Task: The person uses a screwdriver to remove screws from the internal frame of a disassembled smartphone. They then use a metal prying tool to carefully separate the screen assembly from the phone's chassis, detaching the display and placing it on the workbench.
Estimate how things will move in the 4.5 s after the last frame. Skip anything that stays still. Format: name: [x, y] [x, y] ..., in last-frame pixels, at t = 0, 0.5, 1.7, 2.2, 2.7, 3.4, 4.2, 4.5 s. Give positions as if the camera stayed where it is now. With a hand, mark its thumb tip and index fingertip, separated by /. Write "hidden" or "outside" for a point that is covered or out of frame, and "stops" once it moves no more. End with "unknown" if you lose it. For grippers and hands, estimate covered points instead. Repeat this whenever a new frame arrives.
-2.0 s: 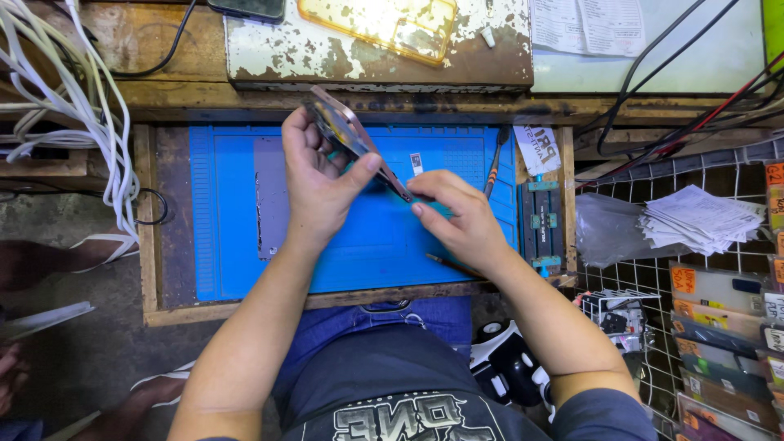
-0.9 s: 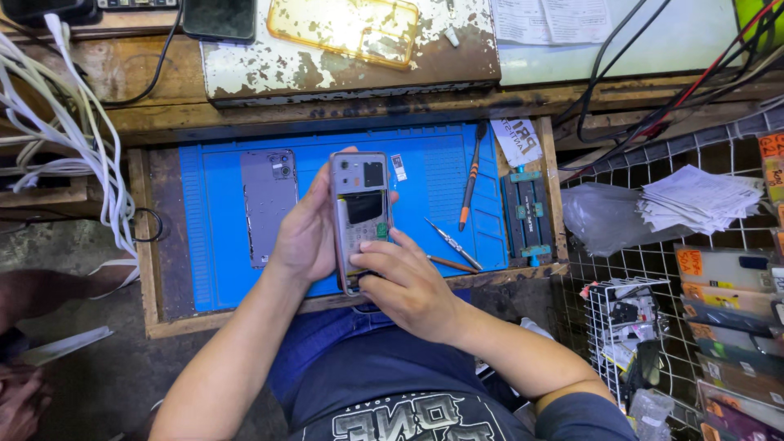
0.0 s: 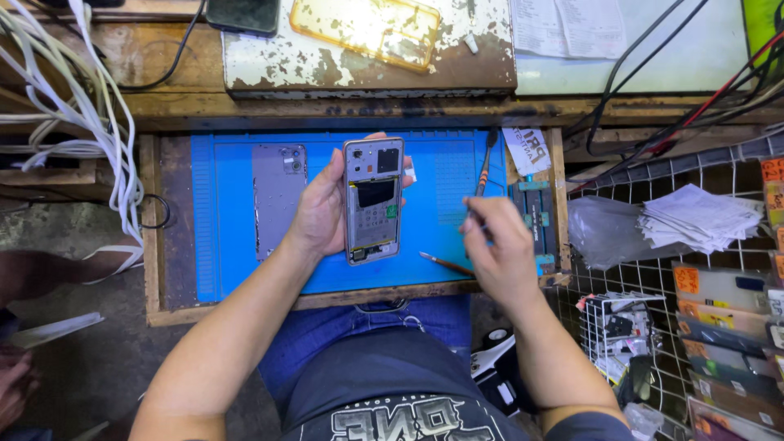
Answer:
silver precision screwdriver: [483, 227] [436, 191] [406, 202] [406, 203] [411, 202] [398, 191] [386, 209] [387, 213]
left hand: [333, 149]/[384, 136] [318, 153]/[368, 134] [322, 159]/[369, 136] [322, 160]/[369, 136] stops
right hand: [471, 222]/[469, 204] [440, 207]/[439, 193] [415, 214]/[420, 202] [412, 211]/[416, 199] [411, 202]/[422, 174] [406, 200]/[407, 187] [394, 220]/[392, 207] [386, 231]/[393, 199]

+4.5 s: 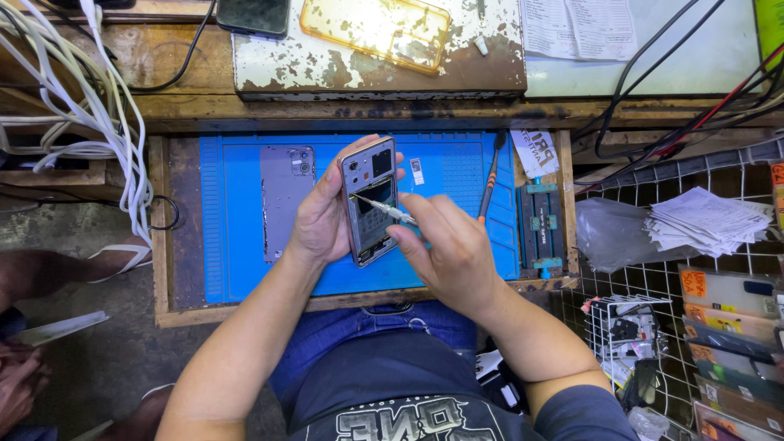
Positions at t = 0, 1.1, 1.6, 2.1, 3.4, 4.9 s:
smartphone with back cover removed: [371, 202] [369, 202] [371, 203] [372, 203] [402, 186] [398, 193]
silver precision screwdriver: [398, 214] [476, 189] [412, 181] [412, 181] hidden hidden
left hand: [331, 166]/[376, 138] [324, 161]/[376, 140] [326, 163]/[376, 142] [325, 163]/[378, 142] [418, 198]/[387, 125] [423, 214]/[383, 140]
right hand: [395, 232]/[403, 200] [476, 198]/[483, 188] [425, 195]/[427, 181] [424, 194]/[424, 181] [413, 212]/[419, 168] [423, 195]/[418, 169]

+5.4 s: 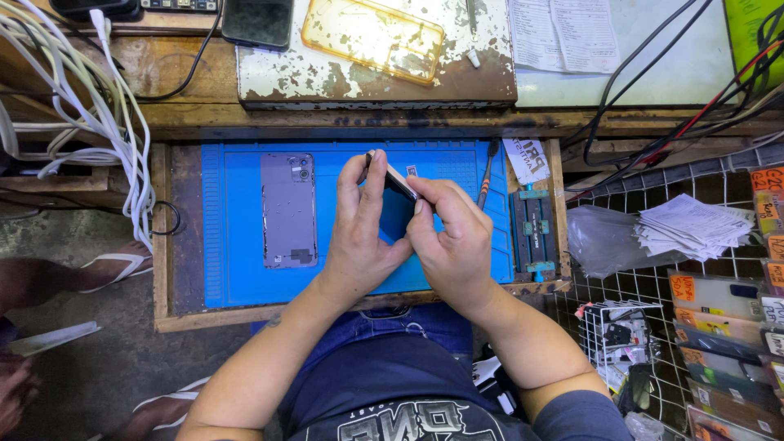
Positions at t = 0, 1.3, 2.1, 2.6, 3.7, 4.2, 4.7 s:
left hand: [418, 223]/[376, 153] [418, 226]/[372, 153] [418, 225]/[371, 151] [417, 225]/[368, 152] [414, 228]/[385, 160] [409, 234]/[391, 173] [407, 238]/[384, 174]
right hand: [419, 203]/[412, 180] [418, 200]/[413, 177] [420, 198]/[411, 176] [419, 196]/[412, 175] [433, 231]/[422, 194] [428, 227]/[410, 193] [424, 225]/[408, 194]

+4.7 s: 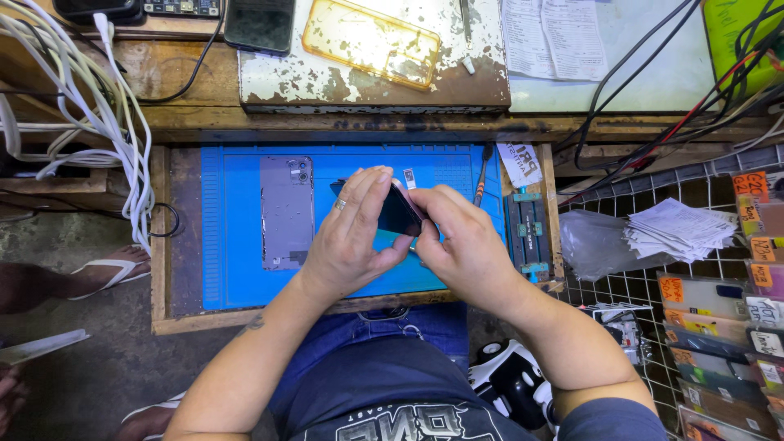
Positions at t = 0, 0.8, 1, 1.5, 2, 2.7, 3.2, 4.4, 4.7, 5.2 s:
smartphone with back cover removed: [385, 208] [381, 182] [381, 182] [377, 183] [372, 182] [374, 181] [380, 192] stops
left hand: [406, 238]/[386, 175] [386, 185]/[345, 119] [384, 184]/[352, 126] [377, 184]/[350, 131] [377, 184]/[346, 137] [375, 183]/[349, 134] [392, 195]/[361, 135] [406, 202]/[364, 131] stops
right hand: [424, 224]/[409, 195] [398, 207]/[392, 176] [392, 200]/[386, 176] [388, 200]/[384, 177] [386, 195]/[384, 182] [388, 196]/[383, 182] [406, 198]/[401, 169] [414, 193]/[411, 168] stops

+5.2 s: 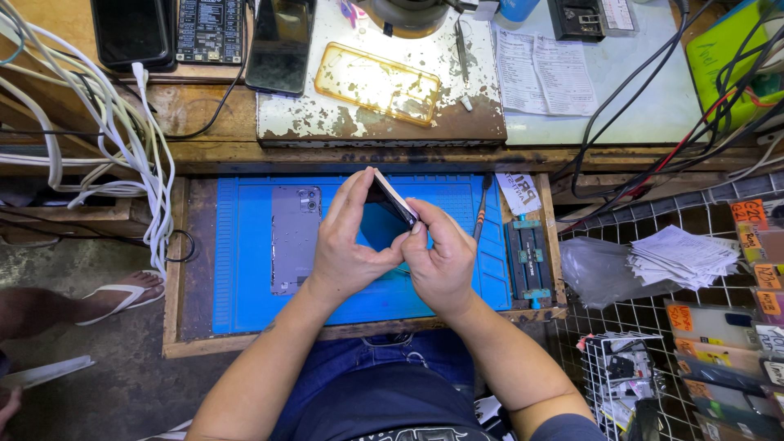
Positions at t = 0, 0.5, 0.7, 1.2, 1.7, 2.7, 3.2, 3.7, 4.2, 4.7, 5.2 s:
smartphone with back cover removed: [387, 218] [405, 229] [406, 233] [403, 240] [398, 242] [400, 243] [405, 241] [408, 217] [394, 210] [395, 215] [395, 216]
left hand: [407, 231]/[370, 167] [417, 258]/[407, 190] [421, 266]/[414, 203] [424, 272]/[418, 216] [422, 275]/[414, 219] [426, 272]/[416, 224] [437, 275]/[425, 221] [424, 264]/[348, 180] [396, 215]/[352, 168] [396, 220]/[355, 171] [398, 222]/[355, 170]
right hand: [414, 222]/[412, 201] [433, 256]/[417, 211] [437, 261]/[419, 210] [435, 257]/[424, 221] [431, 246]/[423, 224] [421, 226]/[425, 227] [459, 246]/[457, 246] [460, 247]/[458, 240] [439, 259]/[431, 237] [437, 261]/[430, 238] [437, 264]/[431, 243]

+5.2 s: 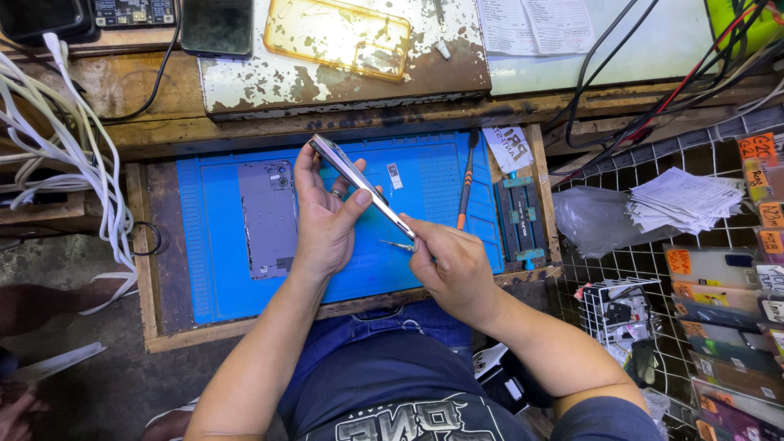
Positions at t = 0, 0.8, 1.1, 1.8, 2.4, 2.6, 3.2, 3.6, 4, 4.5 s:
smartphone with back cover removed: [365, 190] [364, 189] [364, 190] [355, 191] [356, 194] [356, 195] [353, 195] [332, 186] [321, 178] [322, 179]
left hand: [370, 196]/[319, 140] [371, 197]/[320, 141] [372, 196]/[319, 141] [355, 197]/[313, 134] [346, 203]/[325, 125] [345, 204]/[328, 127] [338, 205]/[327, 123] [316, 194]/[317, 123] [302, 181]/[310, 121] [293, 175]/[318, 128]
right hand: [414, 240]/[405, 219] [414, 239]/[403, 216] [414, 240]/[404, 217] [401, 251]/[400, 223] [384, 264]/[389, 248] [381, 268]/[387, 252] [374, 271]/[380, 254] [433, 256]/[438, 244] [430, 258]/[430, 251] [436, 253]/[438, 248]

